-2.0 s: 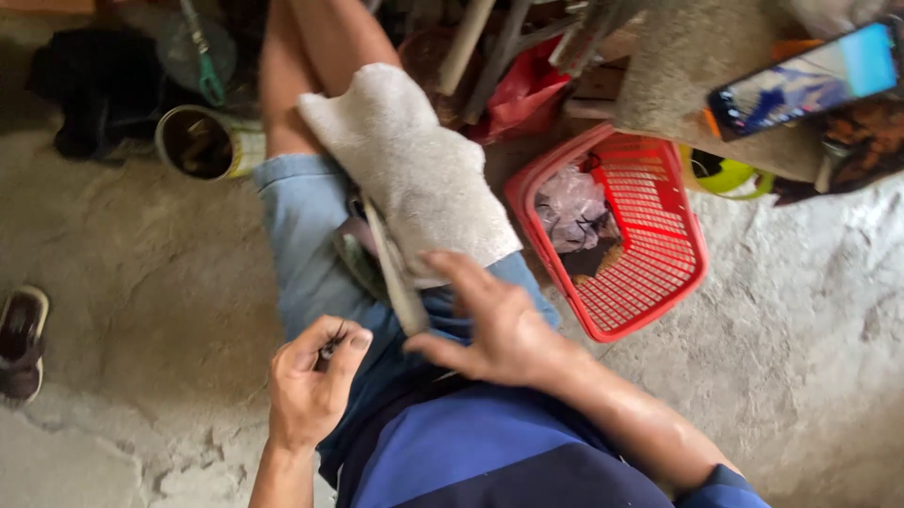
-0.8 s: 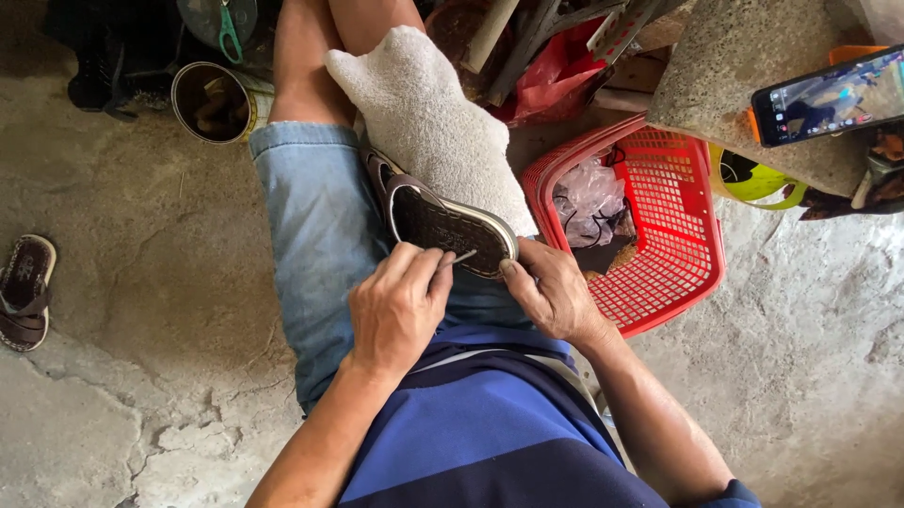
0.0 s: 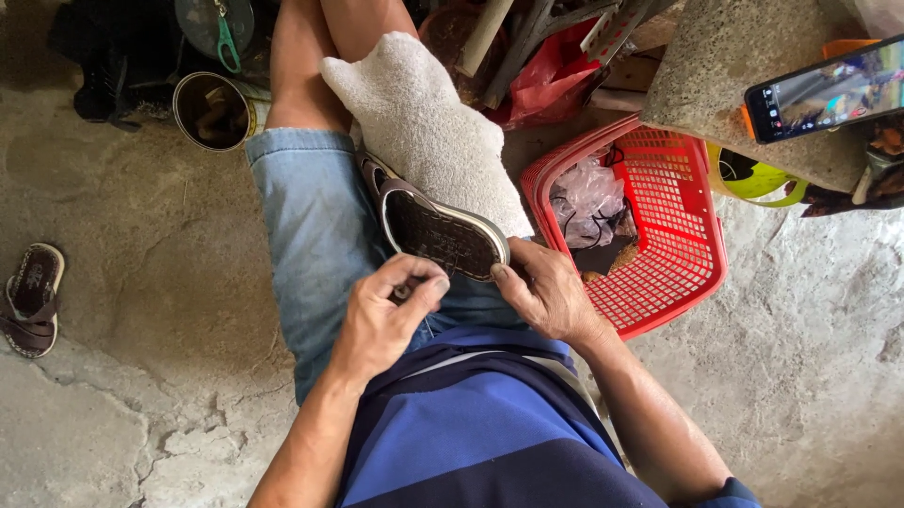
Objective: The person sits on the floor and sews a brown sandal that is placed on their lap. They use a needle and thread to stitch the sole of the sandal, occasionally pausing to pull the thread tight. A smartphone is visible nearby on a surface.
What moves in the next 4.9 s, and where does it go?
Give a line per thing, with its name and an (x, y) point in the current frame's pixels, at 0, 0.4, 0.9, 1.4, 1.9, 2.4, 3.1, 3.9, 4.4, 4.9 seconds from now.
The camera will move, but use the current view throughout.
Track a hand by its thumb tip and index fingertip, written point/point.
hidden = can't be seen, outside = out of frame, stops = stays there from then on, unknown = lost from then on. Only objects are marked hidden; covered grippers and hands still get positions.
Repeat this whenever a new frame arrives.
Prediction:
brown strapped sandal: (431, 223) (428, 229) (428, 229) (433, 233) (436, 238) (476, 228) (466, 243) (444, 242) (439, 239) (435, 236)
sewing awl needle: (410, 288) (427, 288) (429, 294) (439, 282) (390, 301) (349, 251) (359, 247) (403, 265) (494, 281) (491, 282)
left hand: (447, 286)/(449, 280) (451, 293)/(458, 288) (449, 295)/(458, 289) (450, 297)/(455, 291) (421, 296)/(420, 283) (368, 256)/(354, 208) (375, 250)/(375, 220) (370, 317)/(384, 278) (457, 326)/(478, 286) (456, 329)/(475, 288)
right hand: (496, 268)/(499, 274) (562, 232)/(563, 239) (517, 267)/(505, 227) (477, 300)/(508, 292) (495, 290)/(503, 291) (556, 263)/(551, 263) (516, 276)/(527, 283) (564, 255)/(536, 305) (560, 264)/(522, 290) (550, 271)/(517, 297)

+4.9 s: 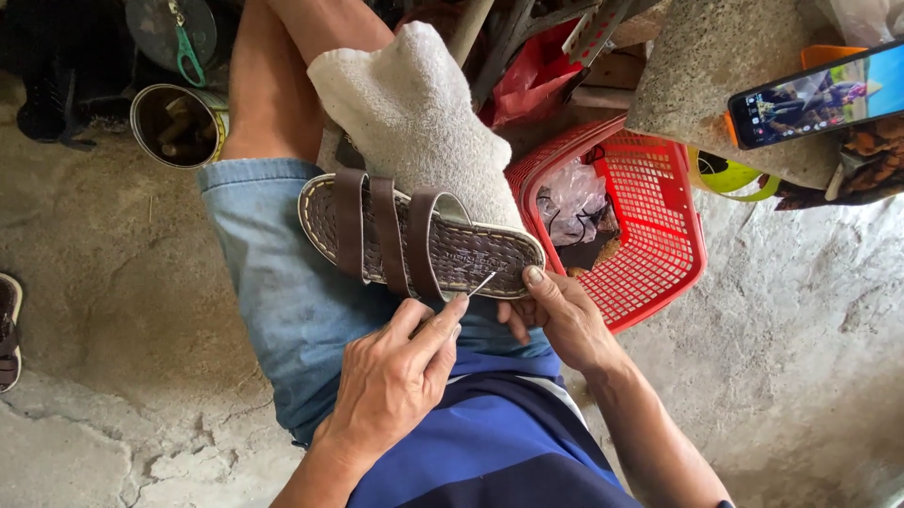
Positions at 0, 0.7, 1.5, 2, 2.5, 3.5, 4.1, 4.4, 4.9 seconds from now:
brown strapped sandal: (420, 240) (408, 239) (410, 236) (419, 238) (410, 239) (411, 238) (411, 238) (411, 237) (397, 241)
sewing awl needle: (479, 286) (484, 281) (478, 277) (449, 287) (469, 278) (481, 271) (480, 272) (478, 273) (427, 286)
left hand: (446, 333)/(463, 293) (451, 329)/(467, 288) (447, 328)/(463, 282) (415, 340)/(435, 293) (437, 329)/(453, 284) (452, 321)/(466, 276) (450, 321)/(463, 276) (449, 321)/(462, 276) (396, 338)/(420, 288)
right hand: (535, 269)/(503, 294) (534, 259)/(496, 286) (520, 270)/(495, 296) (479, 303)/(480, 297) (519, 267)/(501, 289) (510, 278)/(494, 286) (509, 278)/(493, 287) (506, 281)/(493, 288) (454, 310)/(467, 301)

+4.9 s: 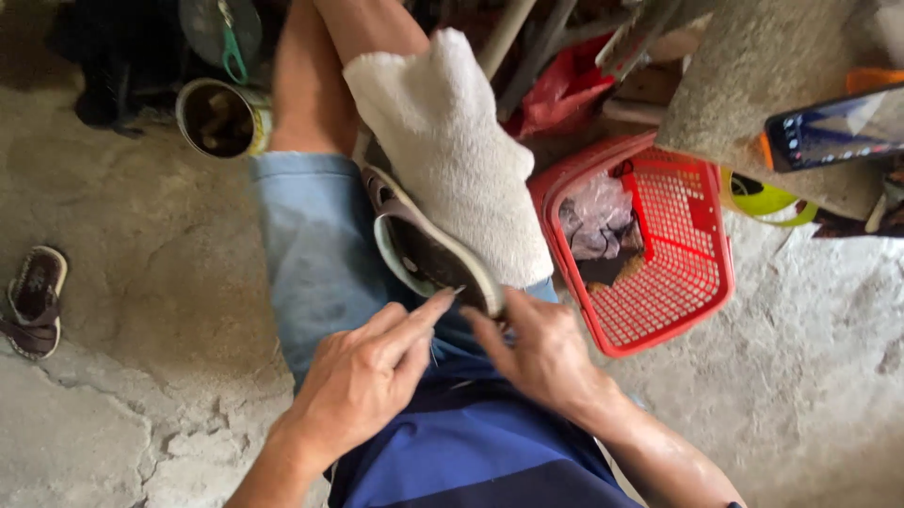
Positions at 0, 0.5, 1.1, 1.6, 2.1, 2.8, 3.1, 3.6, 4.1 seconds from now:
brown strapped sandal: (428, 246) (414, 268) (420, 268) (401, 273) (385, 283) (385, 283) (375, 296) (381, 291) (392, 283)
sewing awl needle: (455, 292) hidden hidden hidden hidden hidden hidden (314, 360) (369, 334)
left hand: (421, 341)/(449, 293) (415, 334)/(436, 295) (421, 330)/(436, 295) (404, 325)/(417, 300) (382, 323)/(385, 329) (387, 334)/(374, 338) (388, 334)/(351, 339) (361, 347)/(320, 366) (394, 336)/(386, 365)
right hand: (479, 317)/(493, 309) (463, 320)/(483, 313) (464, 317)/(490, 313) (443, 328)/(469, 319) (481, 289)/(470, 270) (432, 321)/(415, 303) (420, 331)/(405, 297) (439, 355)/(424, 358) (426, 365)/(400, 290)

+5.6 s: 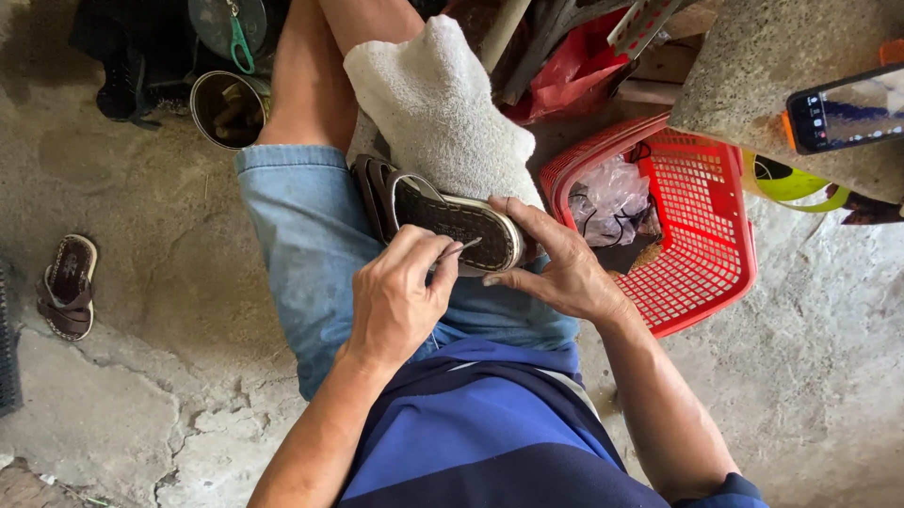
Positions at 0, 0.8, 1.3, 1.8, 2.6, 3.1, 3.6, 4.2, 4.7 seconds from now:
sewing awl needle: (465, 247) (475, 256) (453, 257) (463, 251) (443, 240) (450, 235) (450, 235) (453, 234) (470, 241)
thin sewing thread: hidden hidden hidden hidden (432, 335) (534, 239) (518, 240) hidden hidden
left hand: (455, 247)/(454, 251) (460, 252)/(459, 245) (457, 259)/(458, 255) (452, 247)/(460, 240) (467, 271)/(471, 271) (470, 271)/(473, 275) (473, 273)/(474, 278) (473, 271)/(472, 273) (452, 317)/(456, 262)
right hand: (489, 279)/(503, 196) (481, 283)/(490, 200) (481, 280)/(493, 196) (483, 281)/(497, 193) (492, 283)/(506, 199) (565, 248)/(572, 258) (524, 272)/(532, 217) (499, 274)/(516, 274) (547, 257)/(537, 283)

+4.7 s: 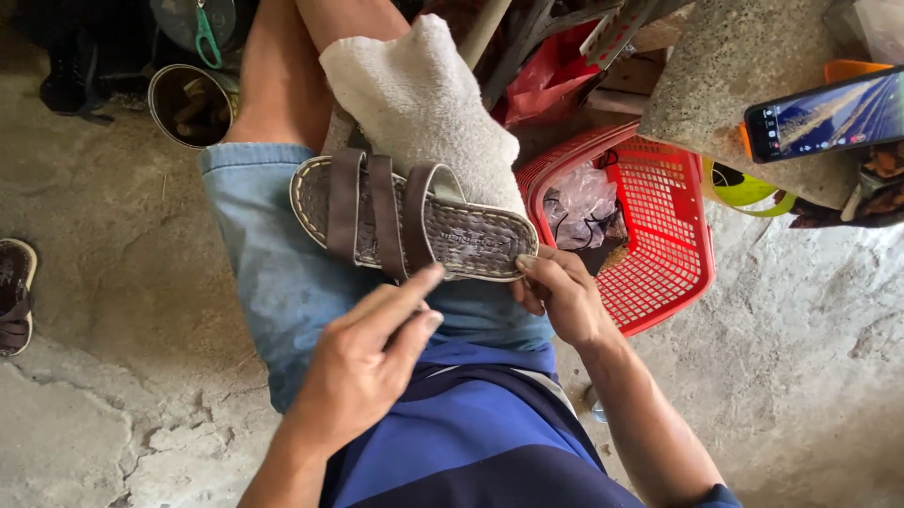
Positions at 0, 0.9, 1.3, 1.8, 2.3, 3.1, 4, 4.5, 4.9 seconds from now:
brown strapped sandal: (412, 222) (406, 221) (408, 222) (409, 222) (410, 221) (399, 252) (405, 254) (400, 257) (370, 274)
sewing awl needle: (452, 244) (483, 257) (482, 258) (483, 257) (482, 258) (427, 289) hidden hidden hidden
left hand: (436, 322)/(440, 267) (458, 305)/(471, 262) (459, 306)/(468, 264) (459, 307)/(469, 263) (460, 307)/(468, 263) (397, 338)/(418, 295) (427, 325)/(436, 286) (427, 313)/(440, 288) (364, 335)/(359, 334)
right hand: (528, 260)/(519, 286) (511, 266)/(502, 277) (511, 260)/(501, 276) (511, 259)/(501, 275) (510, 261)/(501, 279) (457, 304)/(480, 306) (472, 287)/(490, 277) (468, 288)/(487, 276) (559, 227)/(572, 202)

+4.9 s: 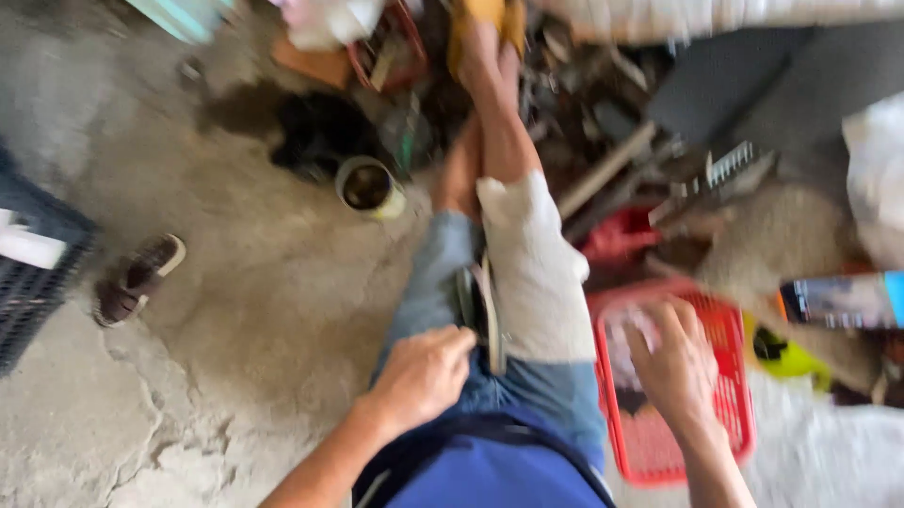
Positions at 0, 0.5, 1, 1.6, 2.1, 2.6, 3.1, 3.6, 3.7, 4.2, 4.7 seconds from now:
brown strapped sandal: (482, 310) (482, 310) (493, 314) (484, 308) (484, 308) (507, 297) (519, 289) (525, 287) stops
sewing awl needle: hidden hidden hidden (396, 356) (426, 368) (457, 343) (495, 327) (516, 318) (501, 315) (516, 302) (516, 300)
left hand: (466, 356)/(464, 354) (474, 349)/(472, 365) (487, 351)/(473, 365) (420, 366)/(378, 370) (458, 367)/(429, 376) (475, 355)/(472, 362) (512, 333)/(516, 323) (528, 325)/(534, 323) (524, 317)/(528, 313) (525, 318)/(535, 302) (532, 317)/(537, 309)
right hand: (624, 331)/(637, 315) (536, 375)/(526, 366) (524, 364)/(517, 338) (499, 374)/(502, 323) (540, 411)/(520, 413) (526, 362)/(534, 305) (545, 352)/(568, 282) stops

